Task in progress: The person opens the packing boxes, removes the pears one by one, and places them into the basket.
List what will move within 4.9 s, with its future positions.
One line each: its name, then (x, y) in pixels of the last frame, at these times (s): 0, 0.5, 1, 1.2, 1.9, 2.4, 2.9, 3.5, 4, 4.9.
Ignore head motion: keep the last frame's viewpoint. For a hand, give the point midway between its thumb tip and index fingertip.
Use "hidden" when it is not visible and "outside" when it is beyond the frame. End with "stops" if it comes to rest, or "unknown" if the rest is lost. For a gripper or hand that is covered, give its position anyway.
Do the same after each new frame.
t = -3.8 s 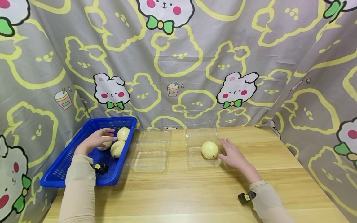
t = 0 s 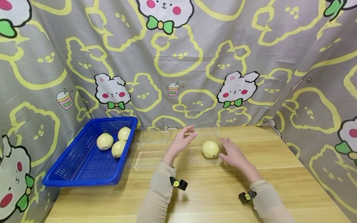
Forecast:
pale yellow pear: (210, 149) (210, 149) (211, 149) (211, 149) (211, 150) (209, 149) (208, 145) (205, 139) (199, 133) (175, 124)
left hand: (197, 130) (206, 136) (213, 141) (214, 144) (216, 147) (214, 146) (212, 143) (208, 137) (201, 132) (177, 122)

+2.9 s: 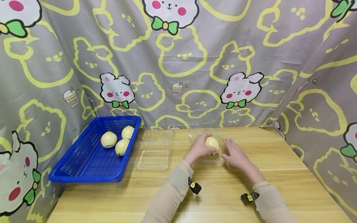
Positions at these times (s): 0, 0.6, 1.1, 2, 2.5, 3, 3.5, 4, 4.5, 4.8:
pale yellow pear: (211, 146) (207, 139) (202, 133) (179, 123) (163, 117) (142, 114) (126, 117) (113, 122) (106, 131) (102, 136)
left hand: (215, 143) (211, 137) (204, 132) (181, 122) (165, 116) (143, 111) (126, 114) (114, 118) (106, 126) (102, 131)

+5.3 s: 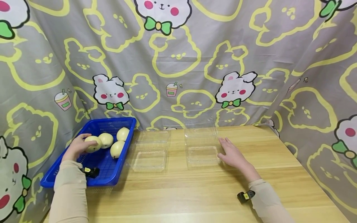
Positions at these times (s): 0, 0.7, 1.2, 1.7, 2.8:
pale yellow pear: (93, 144) (94, 151) (94, 152) (94, 152) (91, 154)
left hand: (92, 139) (94, 147) (95, 148) (93, 146) (80, 140)

